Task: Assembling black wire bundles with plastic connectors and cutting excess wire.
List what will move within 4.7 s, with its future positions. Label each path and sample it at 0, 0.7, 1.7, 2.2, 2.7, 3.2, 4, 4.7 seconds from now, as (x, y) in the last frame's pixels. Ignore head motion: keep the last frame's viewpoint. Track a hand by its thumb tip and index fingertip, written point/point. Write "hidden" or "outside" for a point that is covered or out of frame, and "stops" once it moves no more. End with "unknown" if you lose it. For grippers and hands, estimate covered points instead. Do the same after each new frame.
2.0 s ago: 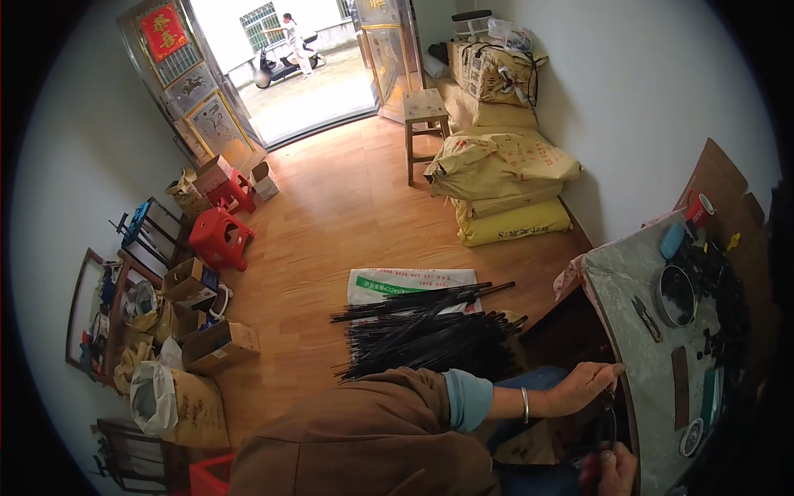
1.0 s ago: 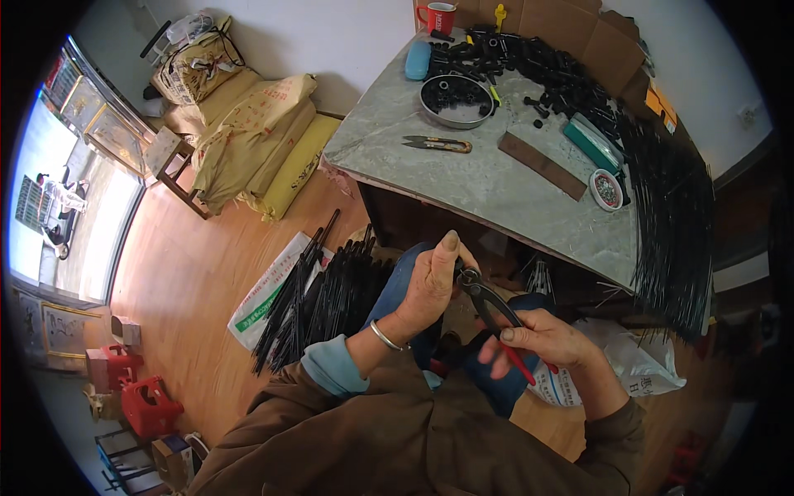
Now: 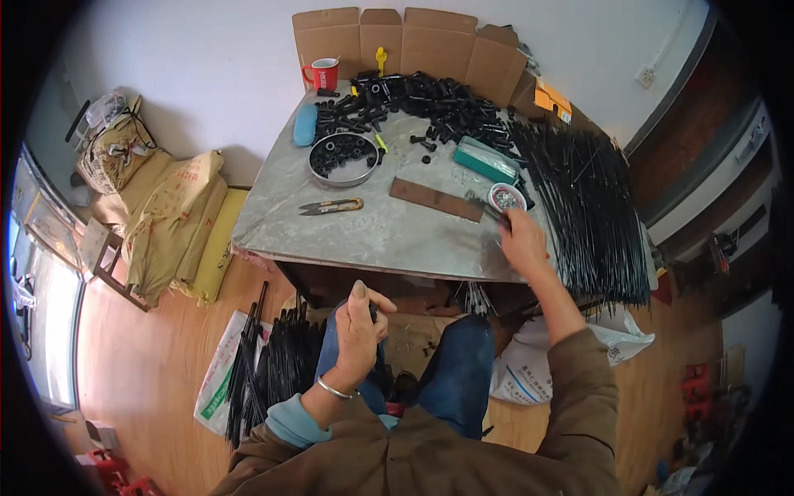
red-handled end-cutting pliers: (499, 217) (513, 189) (523, 192) (417, 268) (398, 272) (397, 277) (390, 295) (377, 322)
assembled black wire bundle with shaft and connector: (377, 341) (373, 331) (393, 343) (374, 312) (369, 327) (365, 334) (356, 326) (348, 341)
left hand: (354, 284)/(386, 311) (349, 280)/(383, 307) (383, 311)/(413, 303) (376, 301)/(396, 282) (369, 316)/(378, 280) (361, 322)/(377, 292) (347, 305)/(367, 285) (324, 292)/(364, 301)
right hand: (503, 228)/(504, 216) (506, 193)/(515, 191) (513, 197)/(516, 206) (405, 280)/(403, 294) (381, 275)/(378, 285) (383, 282)/(376, 288) (371, 301)/(368, 305) (368, 333)/(355, 310)

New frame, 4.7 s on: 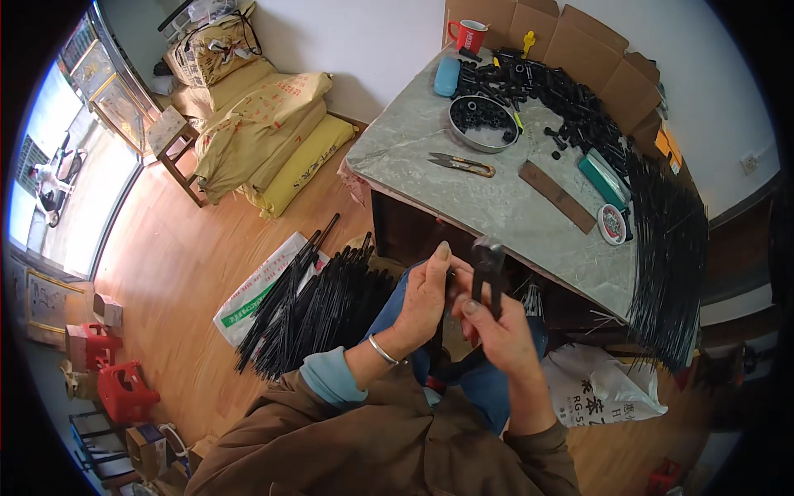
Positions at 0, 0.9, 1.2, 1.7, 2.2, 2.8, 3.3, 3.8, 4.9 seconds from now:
red-handled end-cutting pliers: (485, 295) (510, 333) (526, 329) (520, 332) (556, 242) (572, 248) stops
assembled black wire bundle with shaft and connector: (444, 304) (466, 307) (472, 299) (477, 304) (278, 176) (341, 273) hidden hidden hidden
bunch of loose black wire ribs: hidden hidden hidden hidden hidden hidden (666, 234) (719, 242) (597, 40)
left hand: (441, 246)/(473, 269) (472, 257)/(484, 300) (479, 251)/(490, 290) (488, 260)/(494, 298) (164, 57)/(218, 38) (352, 273)/(331, 261) (355, 257)/(345, 241) (440, 258)/(442, 251) (616, 49)/(611, 64)
right hand: (469, 303)/(462, 275) (499, 350)/(496, 348) (517, 346)/(508, 336) (514, 353)/(505, 344) (555, 253)/(567, 237) (611, 252)/(623, 241) (668, 243)/(672, 250) (717, 245)/(719, 247) (541, 136)/(531, 144)

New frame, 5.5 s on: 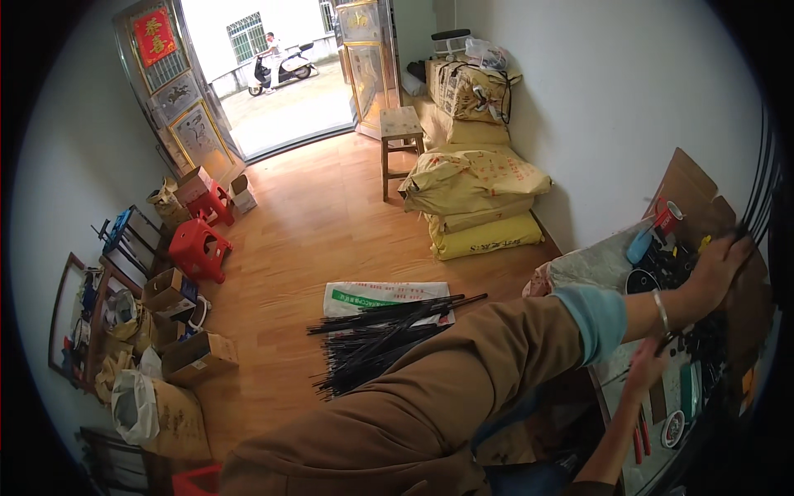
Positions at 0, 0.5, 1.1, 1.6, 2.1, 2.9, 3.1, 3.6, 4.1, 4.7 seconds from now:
bunch of loose black wire ribs: (734, 242) (755, 250) (685, 283) (725, 350) (704, 374) (712, 376) (694, 372) (682, 372) (643, 372) (634, 394)
right hand: (656, 332)/(645, 342) (718, 266)/(699, 278) (631, 352)/(625, 357) (677, 422)/(679, 425) (666, 439)/(655, 432) (689, 432)/(683, 421) (647, 402)/(638, 402) (663, 402)/(700, 368) (603, 420)/(644, 356) (674, 392)/(694, 362)

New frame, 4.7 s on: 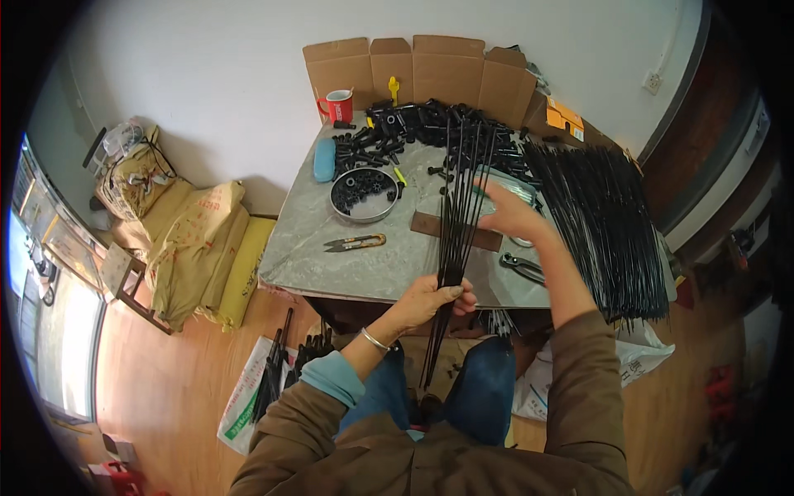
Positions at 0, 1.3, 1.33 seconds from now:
left hand: (462, 286)/(471, 286) (471, 245)/(479, 242) (478, 246)/(485, 241)
right hand: (493, 215)/(481, 177) (484, 232)/(472, 224) (494, 203)/(488, 200)

